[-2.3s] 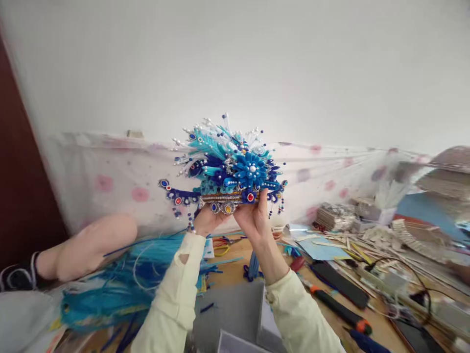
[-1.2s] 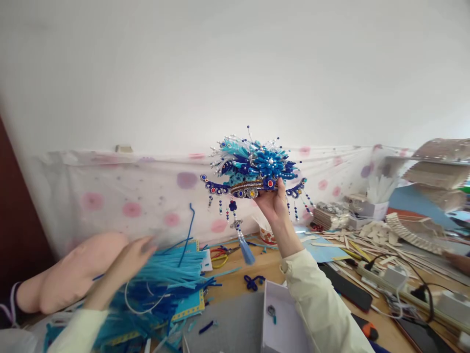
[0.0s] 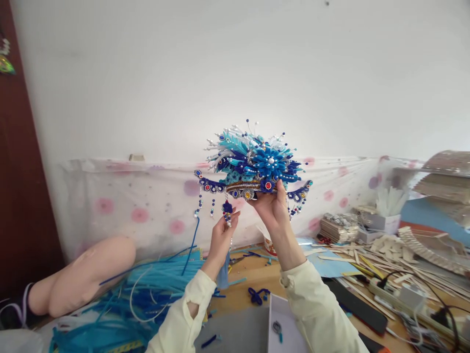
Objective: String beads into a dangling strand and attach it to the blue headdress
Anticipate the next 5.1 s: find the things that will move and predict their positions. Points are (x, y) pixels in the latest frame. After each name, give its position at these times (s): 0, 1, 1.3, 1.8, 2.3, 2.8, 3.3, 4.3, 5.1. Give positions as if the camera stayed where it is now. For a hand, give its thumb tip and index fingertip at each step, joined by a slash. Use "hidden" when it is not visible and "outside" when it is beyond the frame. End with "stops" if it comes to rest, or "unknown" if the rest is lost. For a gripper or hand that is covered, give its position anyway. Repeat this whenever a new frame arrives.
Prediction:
blue beaded headdress: (256, 169) (260, 168) (257, 169) (257, 173) (254, 174) (253, 173) (250, 174) (252, 177) (256, 175)
left hand: (238, 216)/(237, 212) (231, 194)/(233, 199) (227, 192)/(227, 197) (224, 195)/(222, 200) (221, 197)/(219, 201) (219, 197)/(216, 206) (219, 202)/(214, 207) (228, 222)/(230, 216) (224, 222)/(210, 208)
right hand: (277, 176)/(270, 172) (282, 176)/(274, 172) (278, 178)/(273, 175) (277, 181)/(270, 178) (274, 184)/(267, 186) (275, 183)/(268, 182) (270, 184)/(265, 183) (268, 188)/(265, 186) (274, 187)/(271, 184)

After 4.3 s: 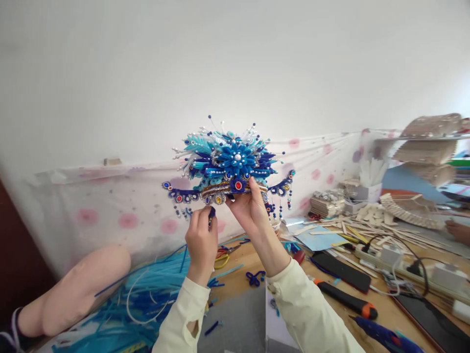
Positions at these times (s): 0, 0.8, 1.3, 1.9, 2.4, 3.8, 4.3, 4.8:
blue beaded headdress: (230, 167) (234, 164) (234, 165) (236, 159) (238, 156) (240, 157) (241, 161) (246, 168)
left hand: (213, 215)/(215, 208) (210, 216)/(195, 204) (219, 212)/(222, 216) (219, 240)/(209, 227) (209, 204)/(207, 199) (197, 246)/(194, 237) (219, 213)/(217, 211) (202, 195)/(204, 199)
right hand: (248, 175)/(244, 173) (253, 173)/(249, 171) (253, 174)/(251, 173) (254, 170)/(252, 170) (259, 168)/(255, 168) (259, 166)/(256, 168) (255, 173)/(246, 172) (262, 181)/(259, 180)

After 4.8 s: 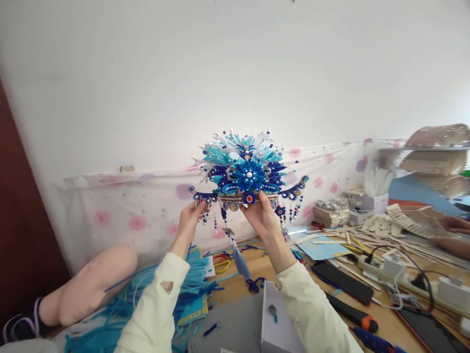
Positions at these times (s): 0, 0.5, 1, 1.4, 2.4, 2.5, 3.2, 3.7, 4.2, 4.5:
blue beaded headdress: (245, 176) (248, 177) (239, 181) (233, 181) (234, 186) (234, 188) (237, 232) (232, 232) (224, 245) (219, 255)
left hand: (205, 201)/(207, 205) (213, 209)/(213, 209) (212, 208)/(210, 210) (208, 215)/(203, 214) (201, 254)/(200, 253) (194, 250)/(192, 248) unknown
right hand: (259, 189)/(256, 188) (261, 191)/(260, 189) (254, 195)/(253, 194) (248, 198)/(246, 195) (249, 198)/(247, 196) (250, 201)/(248, 197) (268, 238)/(264, 232) (258, 236)/(252, 234) (239, 245)/(236, 244) (233, 253)/(231, 254)

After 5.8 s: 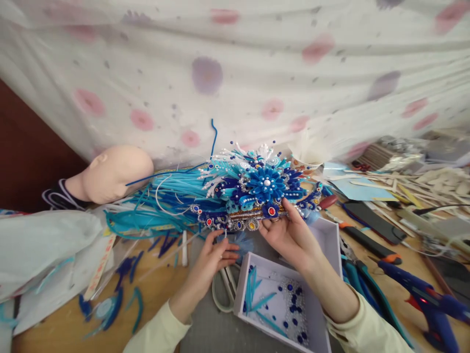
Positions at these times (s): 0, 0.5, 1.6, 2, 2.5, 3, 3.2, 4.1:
left hand: (232, 239)/(225, 233) (227, 232)/(228, 231) (230, 217)/(222, 217) (230, 222)/(226, 224) (220, 220)/(219, 221) (219, 219)/(216, 221) (221, 228)/(219, 231) (205, 223)/(209, 224)
right hand: (277, 201)/(271, 198) (280, 207)/(281, 214) (274, 173)/(268, 173) (270, 183)/(273, 189) (272, 191)/(273, 194) (274, 192)/(273, 195) (276, 197)/(275, 202) (274, 170)/(272, 174)

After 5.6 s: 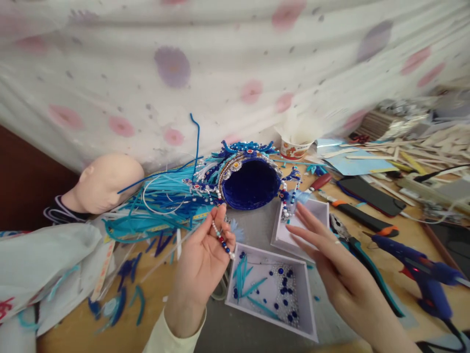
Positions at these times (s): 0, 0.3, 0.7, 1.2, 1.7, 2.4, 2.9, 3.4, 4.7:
short blue and white bead strand: (222, 240) (220, 248) (224, 248) (240, 250) (254, 248) (191, 260) (161, 270) (106, 303) (224, 282)
white box with beads and blue feathers: (269, 290) (269, 290) (269, 290) (269, 290) (269, 290) (255, 290) (222, 280) (188, 269) (160, 266)
left hand: (210, 219)/(213, 210) (209, 229)/(210, 219) (214, 228)/(214, 220) (228, 229)/(231, 221) (242, 229)/(245, 216) (168, 240)/(168, 231) (135, 251)/(130, 248) (86, 284)/(65, 285) (204, 244)/(201, 240)
right hand: (309, 254)/(288, 232) (342, 259)/(326, 232) (300, 244)/(285, 219) (333, 279)/(296, 273) (348, 274)/(324, 264) (302, 348)/(296, 327) unknown

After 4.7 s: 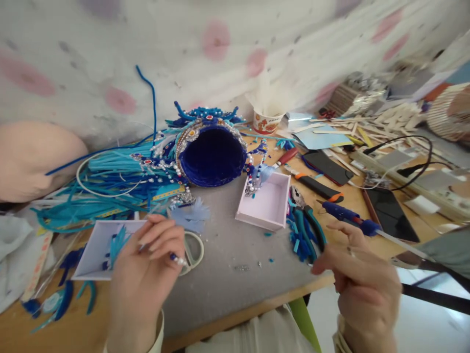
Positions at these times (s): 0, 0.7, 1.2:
short blue and white bead strand: (176, 259) (258, 209) (275, 216)
left hand: (155, 223)/(146, 220) (245, 188)/(253, 184) (273, 207)/(280, 200)
right hand: (324, 266)/(308, 268) (282, 235)/(274, 231) (285, 233)/(274, 236)

